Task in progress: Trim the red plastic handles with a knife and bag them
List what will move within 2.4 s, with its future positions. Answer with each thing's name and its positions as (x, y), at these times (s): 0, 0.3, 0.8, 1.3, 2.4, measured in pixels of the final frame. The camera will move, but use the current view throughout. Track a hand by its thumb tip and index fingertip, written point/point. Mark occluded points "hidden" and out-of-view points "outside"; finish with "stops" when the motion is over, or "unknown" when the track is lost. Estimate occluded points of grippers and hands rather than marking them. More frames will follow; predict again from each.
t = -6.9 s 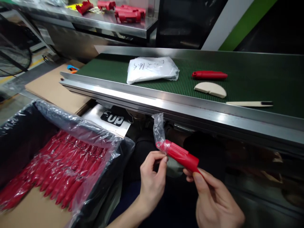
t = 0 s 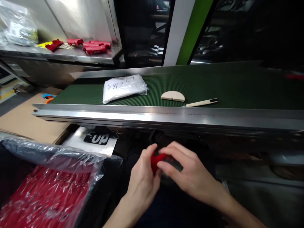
red plastic handle: (159, 161) (177, 150) (165, 161) (160, 162) (154, 177)
small clear plastic bag: (173, 165) (164, 164) (157, 148) (155, 156) (160, 170)
left hand: (157, 167)/(154, 147) (147, 156)/(146, 149) (149, 152)/(152, 154) (146, 163)/(148, 162) (141, 162)/(143, 163)
right hand: (163, 162)/(159, 160) (197, 169)/(194, 164) (188, 184)/(176, 178) (175, 175)/(172, 174) (172, 200)/(166, 198)

